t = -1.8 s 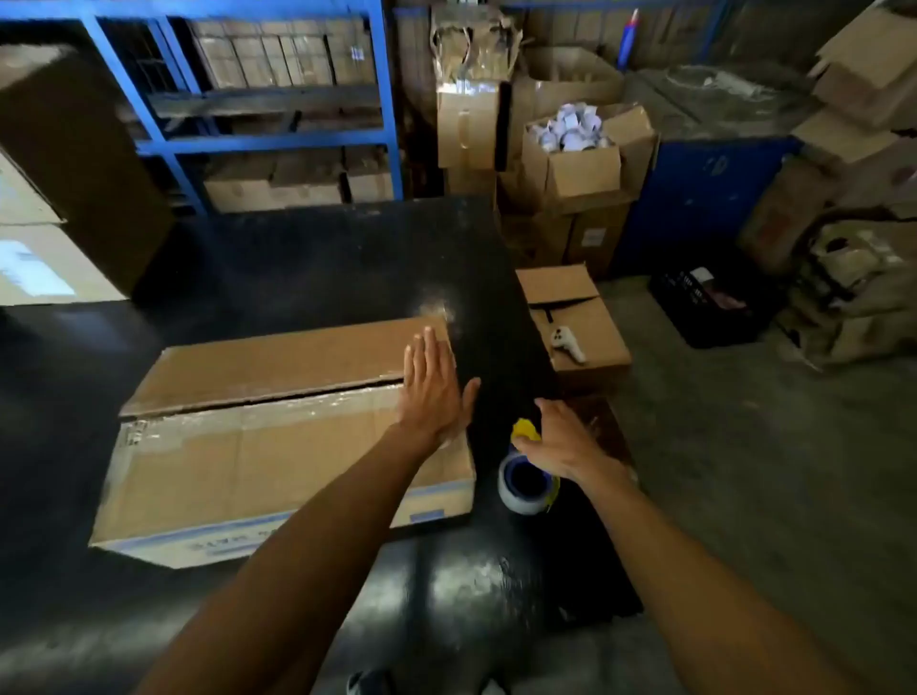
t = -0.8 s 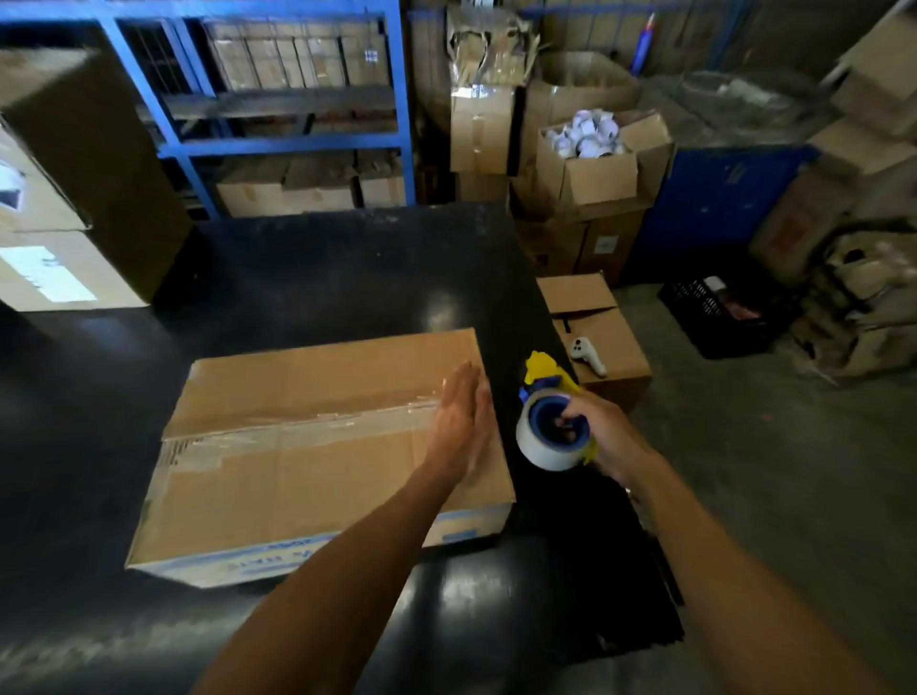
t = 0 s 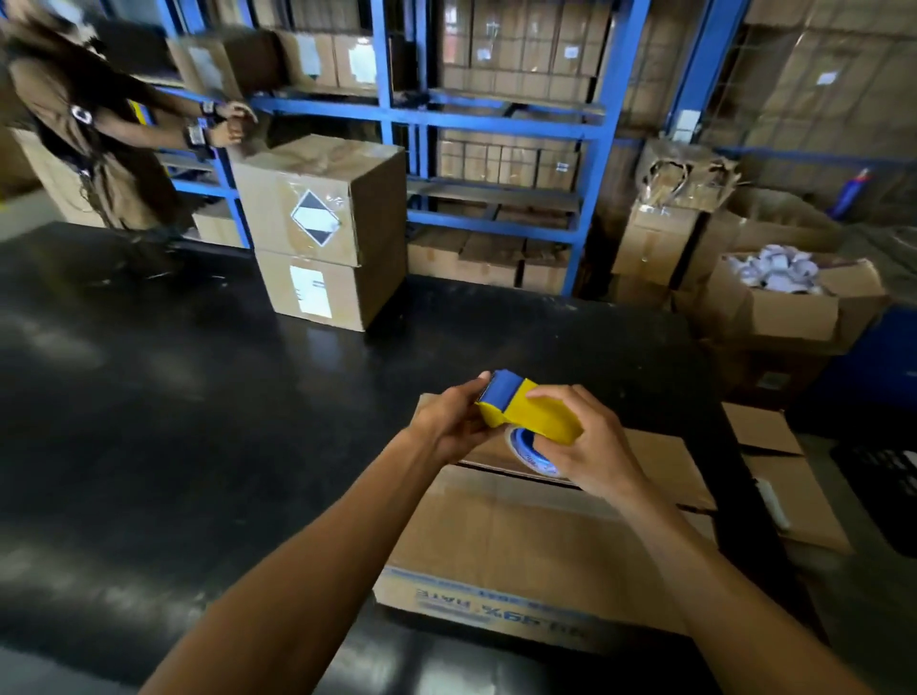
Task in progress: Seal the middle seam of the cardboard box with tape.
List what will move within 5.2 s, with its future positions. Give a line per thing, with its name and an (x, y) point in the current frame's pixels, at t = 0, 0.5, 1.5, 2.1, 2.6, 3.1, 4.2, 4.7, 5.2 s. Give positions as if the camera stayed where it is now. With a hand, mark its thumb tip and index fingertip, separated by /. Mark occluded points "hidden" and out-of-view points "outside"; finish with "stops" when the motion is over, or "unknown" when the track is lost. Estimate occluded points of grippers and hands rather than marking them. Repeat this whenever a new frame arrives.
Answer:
yellow and blue tape dispenser: (530, 418) (512, 446) (484, 460) (489, 464) (567, 478) (579, 479) (701, 499) (746, 509) (800, 536)
left hand: (490, 380)/(505, 391) (396, 420)/(406, 426) (389, 450)/(380, 443) (459, 497)/(438, 439) (482, 504)/(446, 438) (559, 531)/(516, 455) (647, 544)/(595, 465) (721, 567)/(656, 477) (710, 568)/(656, 479)
right hand: (538, 443)/(533, 396) (510, 462)/(502, 421) (483, 474)/(472, 442) (482, 471)/(464, 440) (556, 484)/(534, 457) (569, 489)/(542, 459) (687, 511)/(654, 481) (727, 523)/(693, 488) (788, 553)/(752, 517)

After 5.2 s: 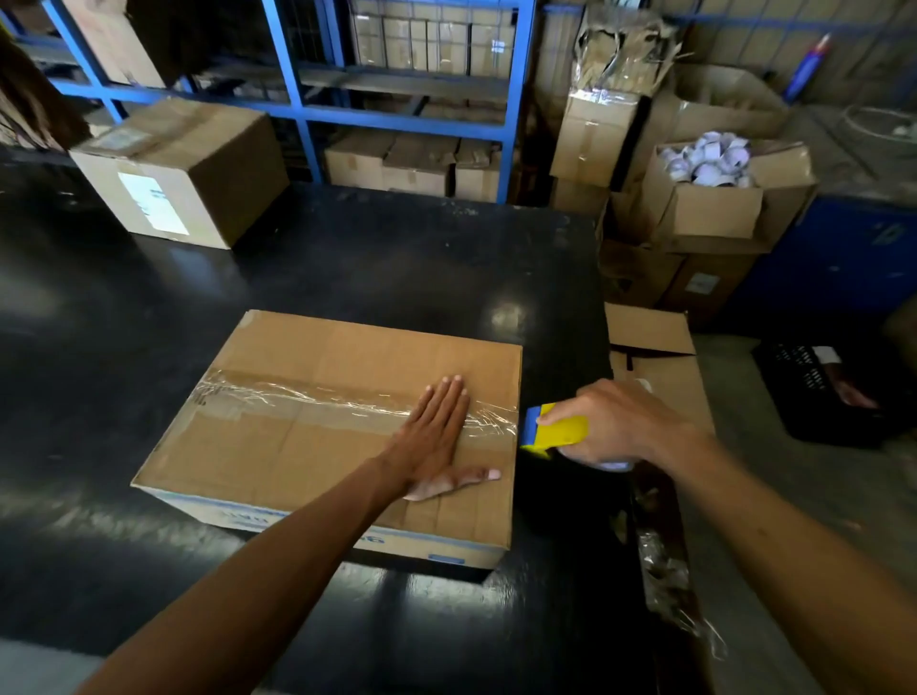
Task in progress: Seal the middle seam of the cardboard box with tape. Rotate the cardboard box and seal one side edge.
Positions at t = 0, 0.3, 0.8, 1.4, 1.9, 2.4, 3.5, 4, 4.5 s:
cardboard box with blue print: (344, 433) (343, 432) (342, 431) (419, 409) (433, 407) (413, 417) stops
yellow and blue tape dispenser: (566, 434) (550, 444) (583, 431) (529, 420) (497, 474) (484, 548) (448, 541) (442, 527) (446, 522)
left hand: (494, 470)/(464, 386) (500, 460)/(466, 384) (523, 411)/(472, 370) (447, 534)/(493, 453) (453, 539)/(483, 471) (397, 443)/(435, 480) (294, 489)/(302, 493) (304, 484)/(304, 478) (309, 483)/(285, 463)
right hand: (563, 451)/(544, 419) (543, 464)/(525, 437) (571, 430)/(572, 397) (518, 398)/(533, 370) (488, 453)/(507, 419) (475, 567)/(497, 504) (448, 596)/(430, 523) (439, 565)/(425, 501) (443, 560)/(429, 500)

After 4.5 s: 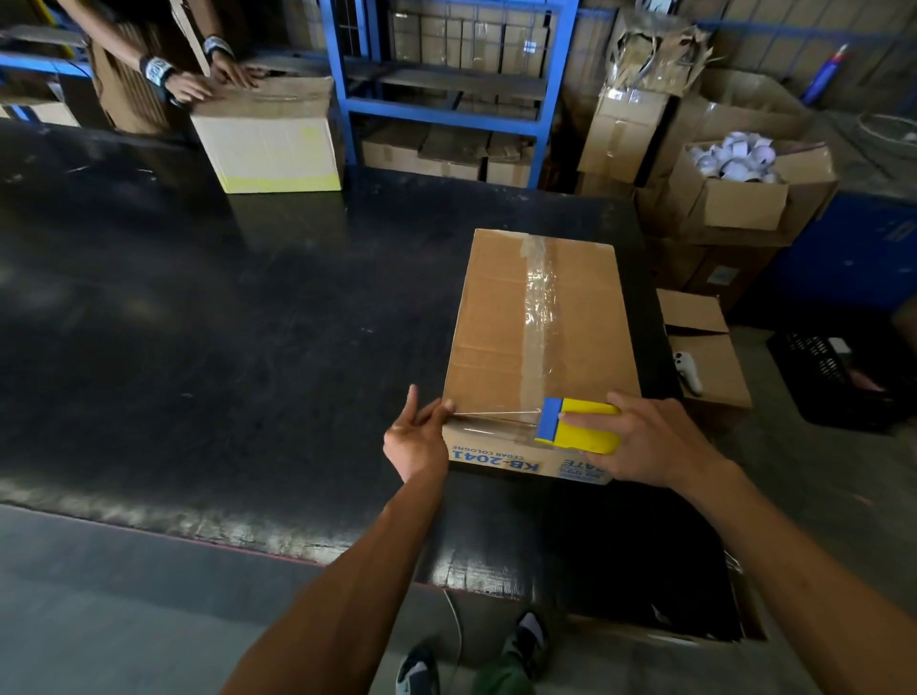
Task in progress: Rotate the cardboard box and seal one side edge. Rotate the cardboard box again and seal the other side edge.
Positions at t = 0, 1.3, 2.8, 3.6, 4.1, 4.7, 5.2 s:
cardboard box with blue print: (540, 348) (545, 345) (556, 348) (553, 347) (513, 344) (498, 359) (482, 350)
yellow and blue tape dispenser: (580, 427) (590, 430) (693, 448) (710, 417) (672, 364) (613, 333) (653, 357)
left hand: (452, 402)/(422, 390) (490, 424)/(505, 386) (592, 439)/(600, 397) (650, 409)/(618, 367) (539, 428)/(516, 373) (427, 427)/(447, 347) (513, 418)/(538, 363)
right hand: (582, 456)/(563, 412) (600, 472)/(580, 426) (714, 491)/(687, 449) (716, 462)/(701, 419) (664, 385)/(667, 345) (601, 325)/(617, 295) (643, 345)/(661, 320)

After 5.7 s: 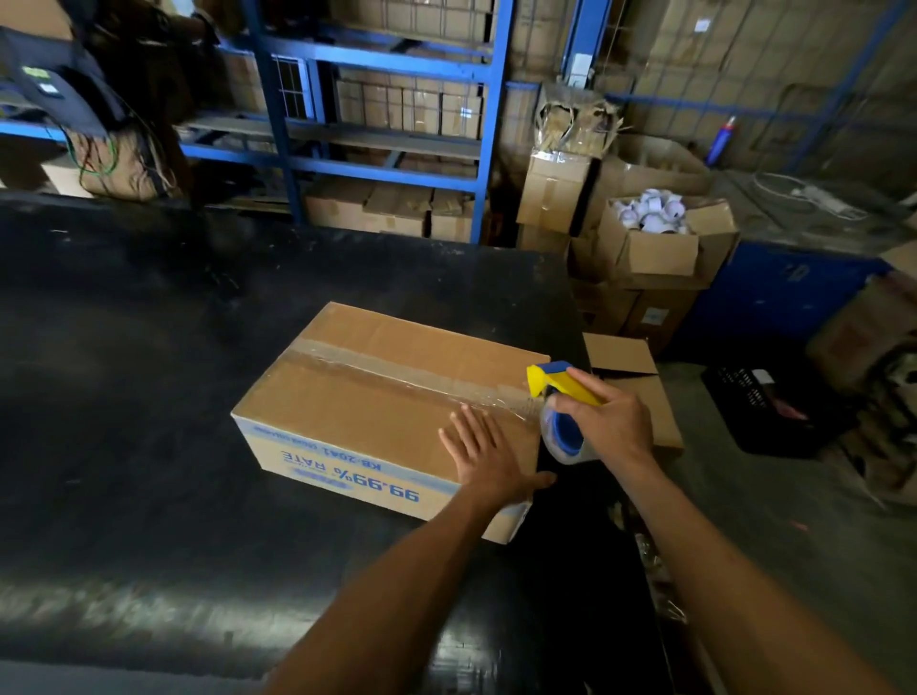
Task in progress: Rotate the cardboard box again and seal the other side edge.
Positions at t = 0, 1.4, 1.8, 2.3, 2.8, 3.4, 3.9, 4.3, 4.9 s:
cardboard box with blue print: (394, 413) (451, 412) (448, 417) (448, 417) (448, 417) (448, 417) (448, 413) (445, 410) (452, 409)
yellow and blue tape dispenser: (565, 408) (565, 455) (537, 476) (492, 485) (489, 494) (475, 491) (471, 491) (497, 490) (574, 487)
left hand: (554, 477)/(481, 415) (485, 500)/(487, 438) (469, 417)/(499, 438) (405, 451)/(409, 445) (352, 485)/(356, 475) (352, 488)/(333, 467) (399, 498)/(414, 456) (398, 500)/(408, 456) (485, 496)/(492, 446)
right hand: (552, 393)/(570, 370) (546, 443)/(553, 403) (534, 504)/(535, 446) (496, 517)/(482, 453) (498, 534)/(470, 491) (480, 517)/(449, 478) (473, 513)/(448, 474) (510, 525)/(485, 487) (588, 530)/(558, 483)

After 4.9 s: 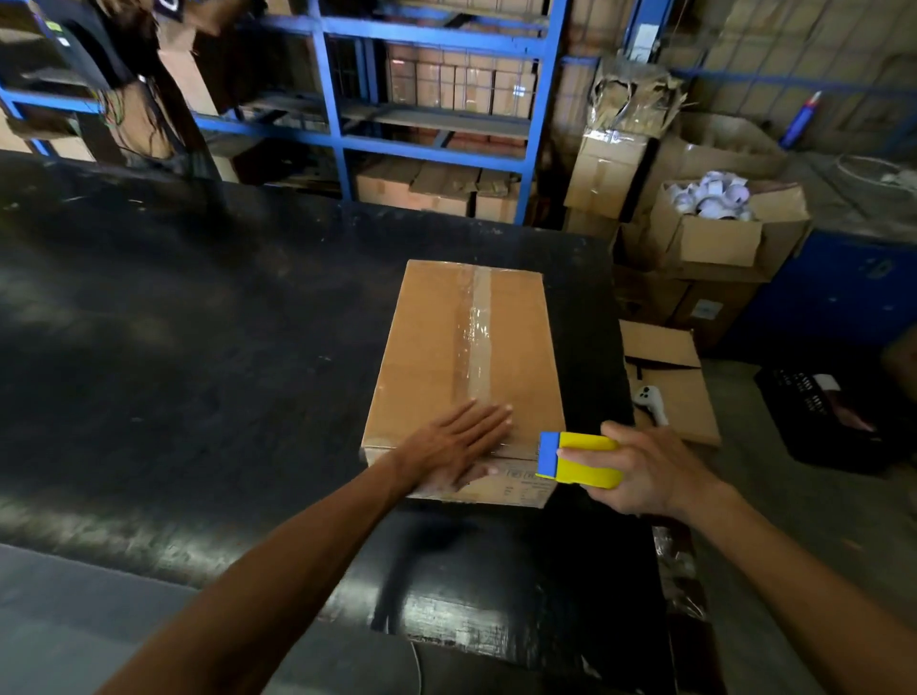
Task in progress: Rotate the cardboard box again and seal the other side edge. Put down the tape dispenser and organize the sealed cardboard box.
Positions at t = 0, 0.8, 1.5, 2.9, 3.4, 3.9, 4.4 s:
cardboard box with blue print: (466, 375) (473, 374) (474, 372) (456, 383) (447, 371) (438, 365) (437, 367)
yellow and blue tape dispenser: (580, 460) (620, 465) (626, 470) (607, 507) stops
left hand: (494, 463)/(505, 417) (520, 465)/(529, 424) (572, 463)/(569, 434) (349, 479)/(394, 425) (356, 415)/(368, 370) (351, 404)/(367, 362) (351, 403)/(367, 360)
right hand: (593, 505)/(566, 456) (629, 504)/(605, 456) (607, 458)/(605, 440) (445, 427)/(457, 391) (463, 422)/(480, 380) (457, 418)/(475, 375) (458, 443)/(480, 407)

